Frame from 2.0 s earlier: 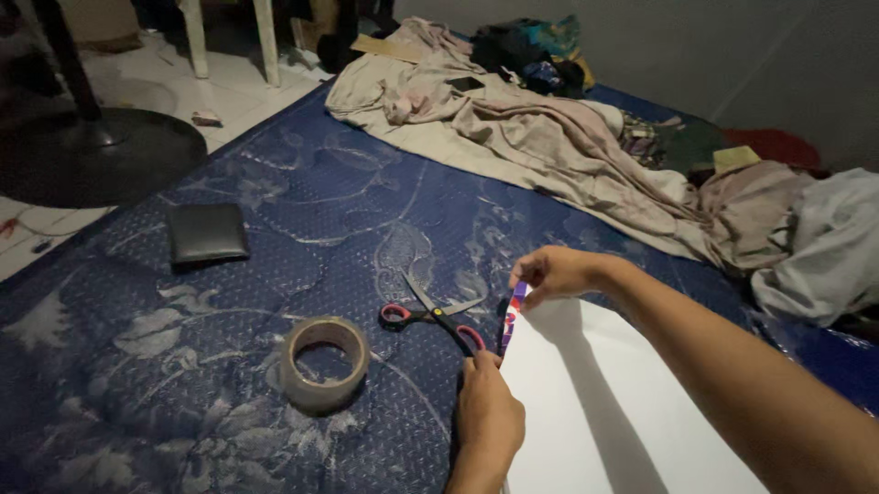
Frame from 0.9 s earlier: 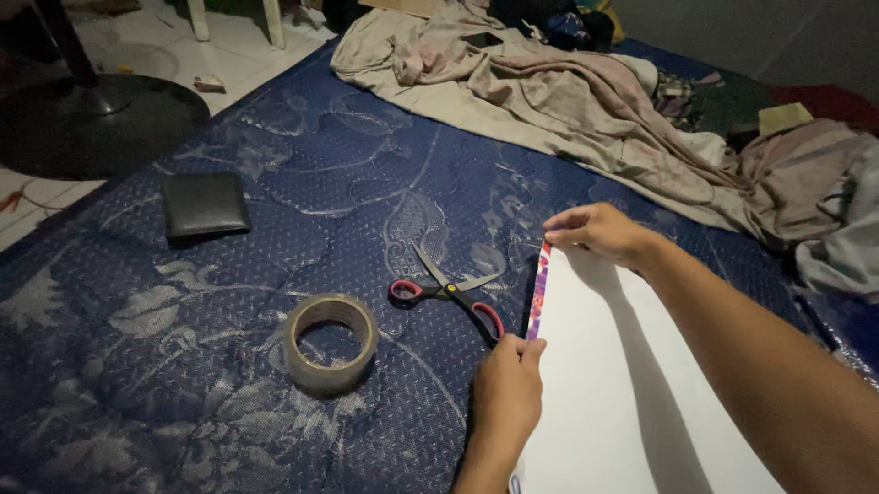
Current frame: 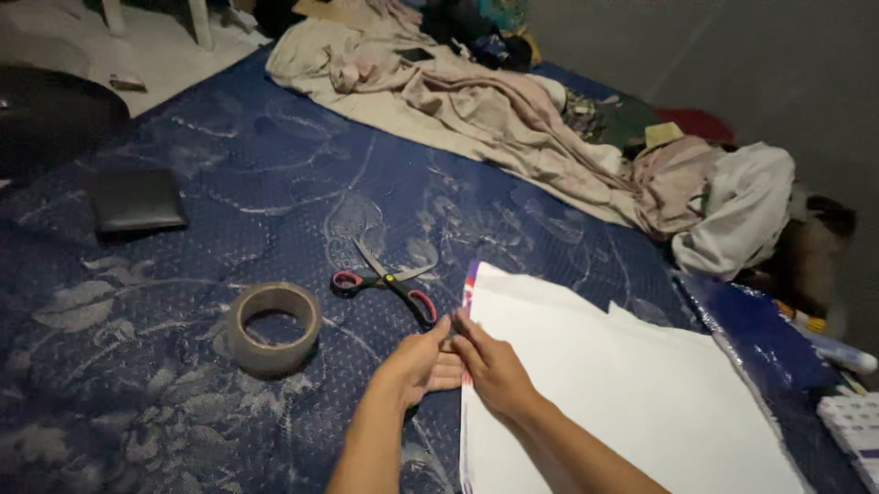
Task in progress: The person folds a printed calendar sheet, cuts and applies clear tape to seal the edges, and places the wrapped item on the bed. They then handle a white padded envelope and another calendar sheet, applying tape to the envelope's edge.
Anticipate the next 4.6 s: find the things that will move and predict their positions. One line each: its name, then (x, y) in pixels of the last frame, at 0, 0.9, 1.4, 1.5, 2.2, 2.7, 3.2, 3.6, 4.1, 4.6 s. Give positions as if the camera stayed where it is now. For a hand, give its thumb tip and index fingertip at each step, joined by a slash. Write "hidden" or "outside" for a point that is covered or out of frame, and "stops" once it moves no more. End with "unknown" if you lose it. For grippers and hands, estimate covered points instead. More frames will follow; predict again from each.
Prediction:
printed calendar sheet with green rice picture and white back: (618, 405) (601, 422) (597, 405) (606, 399) (605, 418) (595, 407) (619, 414) (546, 403) (534, 402) (538, 401)
left hand: (443, 320)/(458, 349) (457, 348)/(447, 359) (450, 342)/(447, 347) (453, 342)/(447, 348) (448, 343)/(443, 348) (442, 347)/(435, 347) (446, 346)/(444, 348) (452, 346)/(454, 348) (468, 343)/(459, 353) (465, 341)/(456, 346)
right hand: (458, 341)/(454, 314) outside (449, 326)/(443, 293) (438, 293)/(445, 265) (632, 409)/(623, 388) (782, 473)/(769, 463) (780, 349)/(759, 313) (445, 441)/(460, 380) (572, 413)/(582, 376) (503, 370)/(510, 326)

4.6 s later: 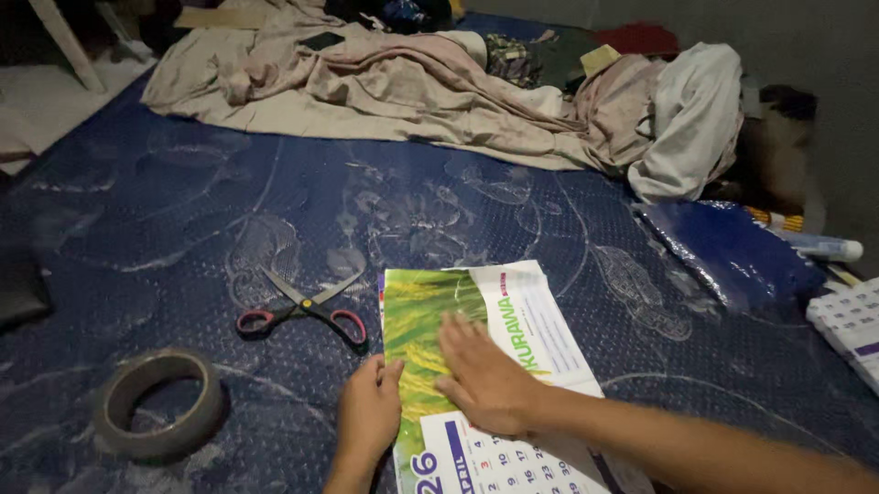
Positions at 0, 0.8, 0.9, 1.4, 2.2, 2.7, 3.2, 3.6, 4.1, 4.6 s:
printed calendar sheet with green rice picture and white back: (488, 405) (484, 398) (481, 402) (477, 427) (473, 436) (478, 415) (479, 367) (477, 363) (488, 372) (479, 373)
left hand: (398, 361)/(393, 366) (401, 362)/(393, 368) (399, 358)/(390, 365) (399, 362)/(392, 364) (383, 363)/(381, 366) (384, 365)/(381, 371) (389, 358)/(381, 368) (386, 350)/(378, 351) (517, 320)/(517, 289) (511, 302)/(497, 268)
right hand: (443, 382)/(447, 331) (490, 294)/(514, 269) (485, 287)/(512, 262) (537, 485)/(544, 409) outside outside/(481, 487) (477, 307)/(492, 274) (546, 355)/(540, 322) (532, 339)/(533, 300) (615, 467)/(604, 437)

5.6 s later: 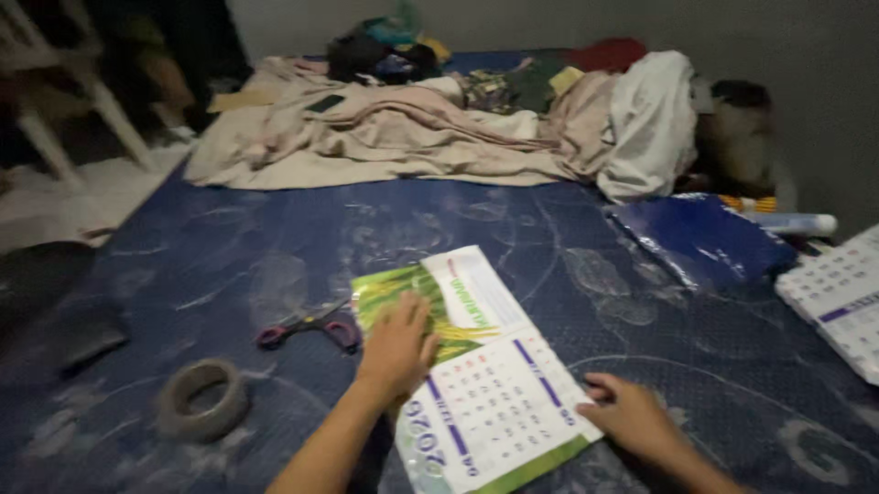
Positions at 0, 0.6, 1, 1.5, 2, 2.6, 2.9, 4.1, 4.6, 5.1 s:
printed calendar sheet with green rice picture and white back: (467, 357) (501, 397) (460, 421) stops
roll of clear tape: (203, 399) (188, 405) (365, 332) (406, 321) (374, 306) (389, 348) (397, 353) (417, 320) (420, 320) (429, 323)
left hand: (434, 341)/(421, 304) (205, 433)/(197, 408) (290, 360)/(330, 345) (355, 353)/(365, 288) (271, 321)/(368, 302) (304, 347)/(327, 304) (328, 365)/(343, 329) (366, 363)/(357, 342) (372, 366)/(352, 343) (380, 356)/(364, 341)
right hand: (582, 414)/(592, 384) (616, 448)/(625, 420) (430, 366)/(434, 303) (437, 281)/(422, 290) (403, 356)/(416, 280) (392, 401)/(385, 309) (418, 398)/(400, 315) (419, 373)/(433, 287) (415, 373)/(434, 287) (412, 375)/(432, 286)

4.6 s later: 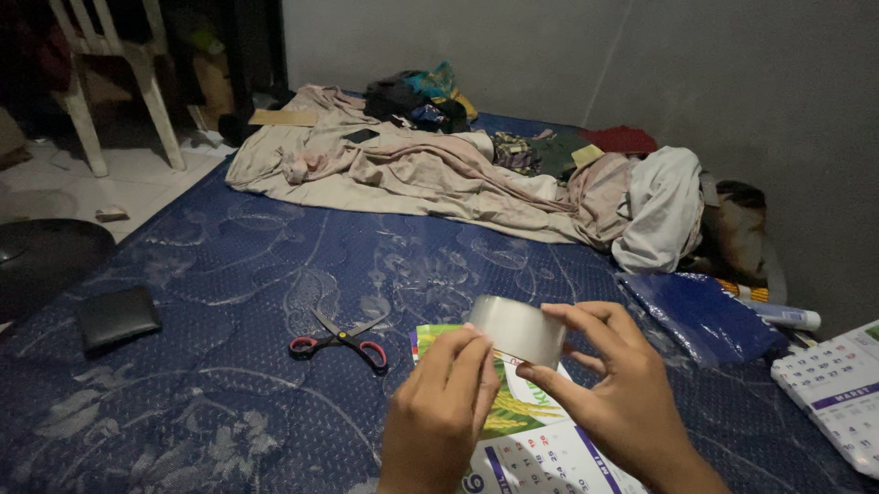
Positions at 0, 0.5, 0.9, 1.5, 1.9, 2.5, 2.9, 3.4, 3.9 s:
roll of clear tape: (516, 333) (518, 338) (517, 340) (517, 342) (509, 346) (506, 351) (493, 363) (382, 385) (349, 333)
left hand: (491, 362)/(481, 340) (486, 357)/(473, 343) (470, 347)/(469, 341) (487, 353)/(478, 342) (459, 343)/(458, 343) (482, 344)/(454, 319) (452, 347)/(454, 342) (370, 288)/(364, 285) (355, 275)/(348, 263)
right hand: (523, 373)/(541, 307) (519, 375)/(538, 306) (518, 374)/(537, 310) (519, 375)/(535, 313) (516, 382)/(529, 320) (521, 391)/(529, 334) (516, 407)/(523, 347) (380, 454)/(403, 395) (323, 363)/(323, 350)

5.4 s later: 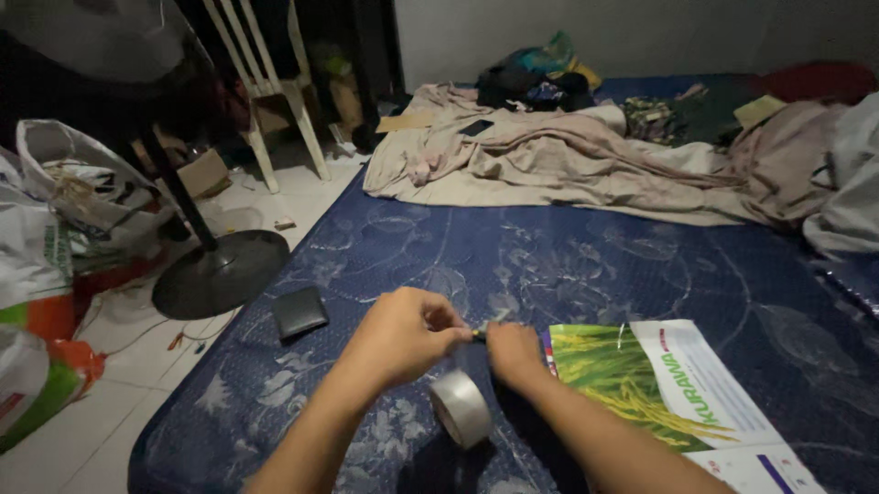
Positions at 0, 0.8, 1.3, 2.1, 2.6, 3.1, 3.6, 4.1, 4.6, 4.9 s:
printed calendar sheet with green rice picture and white back: (680, 446) (680, 446) (680, 446) (680, 446) (680, 446) (680, 446) (680, 446) (687, 458) (696, 455) (702, 459)
scissors with red and black handles: (478, 333) (491, 327) (533, 341) (476, 303) (468, 347) stops
strip of clear tape: hidden hidden hidden (424, 278) (442, 288) (607, 307) (613, 374) (574, 353) (576, 362) (569, 365)
left hand: (464, 337)/(456, 330) (462, 333)/(456, 326) (452, 337)/(442, 327) (416, 262)/(411, 253) (428, 279)/(422, 268) (604, 320)/(617, 303) (564, 397)/(558, 360) (576, 386)/(549, 368) (588, 385)/(582, 366) (591, 387)/(586, 375)
right hand: (492, 336)/(495, 336) (502, 340)/(505, 315) (594, 369)/(539, 331) (503, 332)/(489, 302) (473, 330)/(476, 326) (617, 293)/(568, 294) (622, 375)/(609, 367) (585, 346)/(579, 349) (583, 353)/(582, 355) (582, 360)/(583, 359)

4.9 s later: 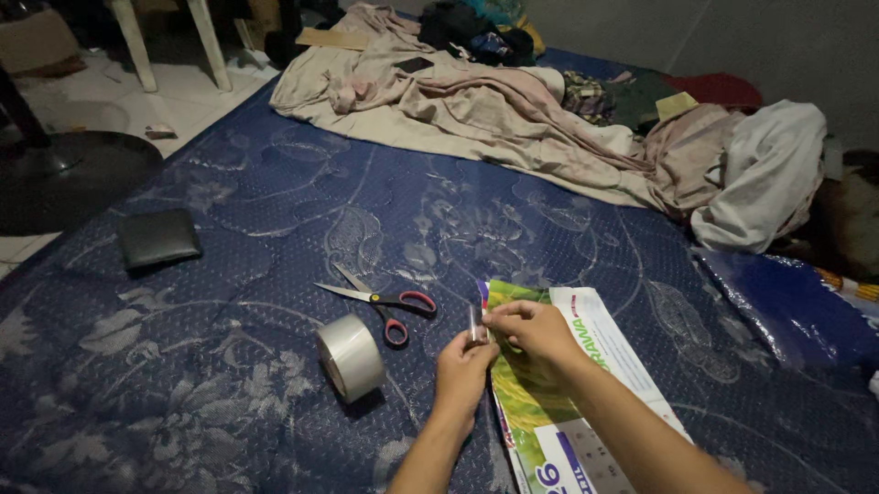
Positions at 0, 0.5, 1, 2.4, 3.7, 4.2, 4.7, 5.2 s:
printed calendar sheet with green rice picture and white back: (584, 419) (585, 418) (584, 420) (578, 422) (557, 428) (591, 384) (581, 401) (581, 401)
strip of clear tape: (477, 324) (481, 330) (491, 325) (502, 323) hidden hidden hidden hidden
left hand: (495, 348)/(492, 335) (489, 346)/(488, 332) (477, 322)/(491, 325) (502, 323)/(504, 324) (468, 313)/(470, 311) (462, 321)/(442, 288) (351, 358)/(335, 326) (327, 336)/(324, 321)
right hand: (491, 321)/(491, 319) (487, 326)/(509, 313) (500, 328)/(502, 324) (496, 322)/(495, 323) (602, 319)/(612, 310) (569, 318)/(574, 296) (407, 366)/(402, 341) (351, 384)/(354, 354)

